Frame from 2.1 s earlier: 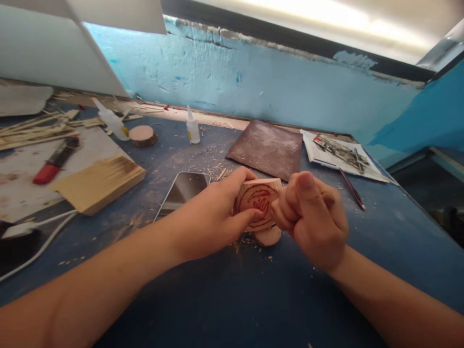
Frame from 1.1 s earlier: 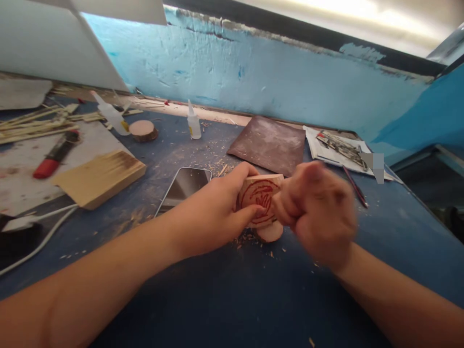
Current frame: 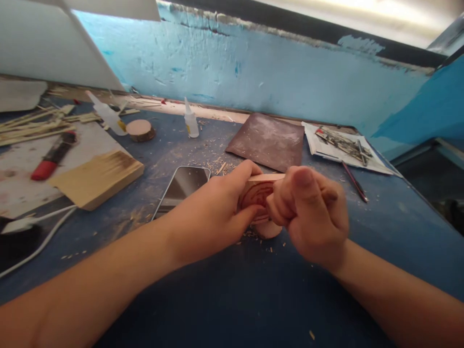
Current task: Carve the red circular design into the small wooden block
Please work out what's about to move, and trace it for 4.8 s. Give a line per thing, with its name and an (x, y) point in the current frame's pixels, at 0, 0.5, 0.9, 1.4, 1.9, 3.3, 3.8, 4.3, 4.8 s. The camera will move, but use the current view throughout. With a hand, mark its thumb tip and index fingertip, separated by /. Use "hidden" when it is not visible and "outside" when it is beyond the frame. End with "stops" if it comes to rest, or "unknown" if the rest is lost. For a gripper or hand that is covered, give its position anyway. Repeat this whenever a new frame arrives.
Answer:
wood-handled carving tool: (330, 195) (334, 198) (336, 200) (332, 205) (327, 210) (287, 213) (302, 214) (284, 209) (273, 220)
left hand: (259, 211)/(261, 196) (261, 209)/(261, 194) (263, 211)/(264, 195) (264, 210)/(255, 196) (263, 220)/(256, 215) (262, 225)/(261, 177) (254, 229)/(263, 174) (256, 229)/(268, 182) (255, 229)/(273, 188)
right hand: (302, 169)/(301, 219) (301, 173)/(303, 228) (298, 179)/(293, 219) (314, 162)/(315, 216) (296, 191)/(293, 233) (321, 171)/(318, 191) (413, 103)/(380, 205) (316, 118)/(316, 197) (315, 109)/(309, 193)

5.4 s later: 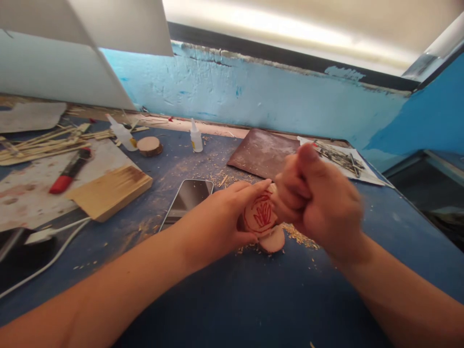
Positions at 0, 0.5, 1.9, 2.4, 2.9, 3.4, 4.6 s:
left hand: (261, 235)/(274, 200) (263, 235)/(274, 208) (258, 234)/(274, 196) (262, 236)/(277, 192) (259, 238)/(272, 186) (263, 235)/(279, 195) (264, 239)/(269, 192)
right hand: (303, 143)/(304, 203) (298, 153)/(309, 212) (287, 172)/(291, 214) (312, 162)/(311, 220) (305, 164)/(306, 215) (292, 159)/(291, 213) (284, 160)/(287, 203)

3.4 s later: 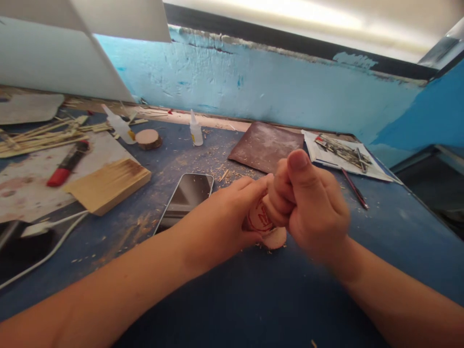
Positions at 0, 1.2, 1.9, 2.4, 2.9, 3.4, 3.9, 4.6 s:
left hand: (264, 232)/(281, 191) (265, 236)/(270, 188) (264, 235)/(276, 197) (265, 236)/(271, 186) (270, 236)/(274, 188) (268, 232)/(278, 205) (265, 234)/(273, 193) (270, 189)/(256, 174)
right hand: (297, 150)/(294, 210) (288, 152)/(290, 200) (292, 162)/(299, 227) (299, 160)/(302, 211) (325, 156)/(319, 224) (295, 156)/(296, 215) (283, 166)/(288, 209) (309, 142)/(317, 173)

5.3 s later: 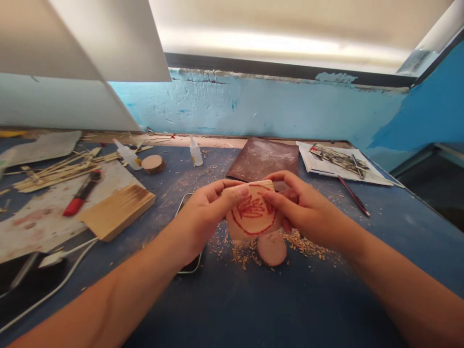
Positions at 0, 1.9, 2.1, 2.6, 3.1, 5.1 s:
small wooden block with red circular design: (252, 210) (253, 220) (249, 225) (253, 232) (260, 233) hidden
wood-handled carving tool: hidden hidden (288, 243) (282, 239) (277, 241) hidden
left hand: (257, 188)/(252, 190) (265, 198)/(256, 195) (265, 204)/(258, 197) (264, 215)/(265, 202) (268, 227)/(272, 210) unknown
right hand: (261, 193)/(261, 187) (351, 199)/(369, 299) (343, 152)/(348, 214) (319, 160)/(332, 226) (308, 165)/(307, 219) (273, 229)/(281, 272)

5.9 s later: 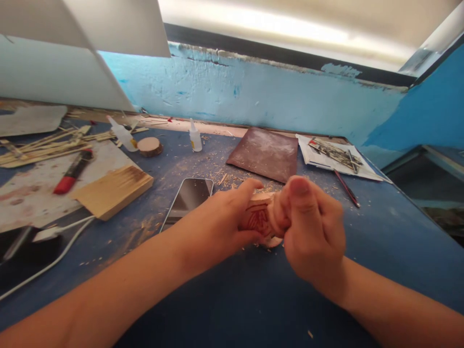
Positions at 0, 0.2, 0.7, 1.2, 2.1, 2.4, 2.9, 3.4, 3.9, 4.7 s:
wood-handled carving tool: hidden (274, 234) (283, 218) (280, 218) (276, 228) (285, 216) (278, 224) hidden hidden hidden
left hand: (264, 235)/(266, 201) (262, 236)/(261, 204) (264, 236)/(257, 205) (261, 235)/(258, 208) (262, 234)/(259, 209) (265, 238)/(260, 206) (262, 235)/(258, 210) (266, 237)/(259, 210) (265, 236)/(264, 215) (268, 236)/(260, 209)
right hand: (297, 191)/(288, 226) (286, 181)/(285, 220) (339, 143)/(332, 200) (335, 142)/(319, 195) (290, 159)/(294, 200) (338, 136)/(334, 194) (311, 148)/(311, 200) (299, 163)/(301, 215) (281, 180)/(280, 216) (305, 168)/(301, 219)

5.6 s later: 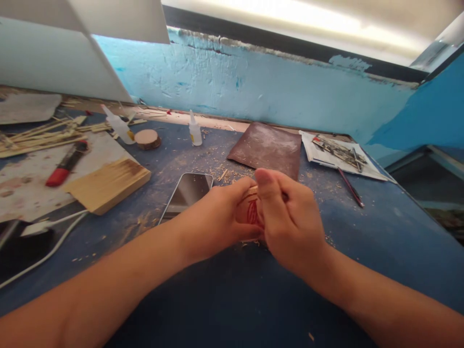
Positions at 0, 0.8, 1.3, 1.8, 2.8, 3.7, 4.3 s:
wood-handled carving tool: hidden hidden hidden (289, 200) (279, 213) (279, 217) (277, 219)
left hand: (267, 232)/(262, 211) (269, 238)/(261, 210) (268, 237)/(261, 210) (267, 236)/(259, 206) (264, 233)/(259, 197) (266, 235)/(259, 199) (265, 236)/(259, 208)
right hand: (257, 179)/(271, 213) (294, 155)/(296, 202) (298, 143)/(298, 192) (325, 143)/(320, 185) (289, 165)/(294, 173) (280, 172)/(279, 160) (276, 173)/(269, 167)

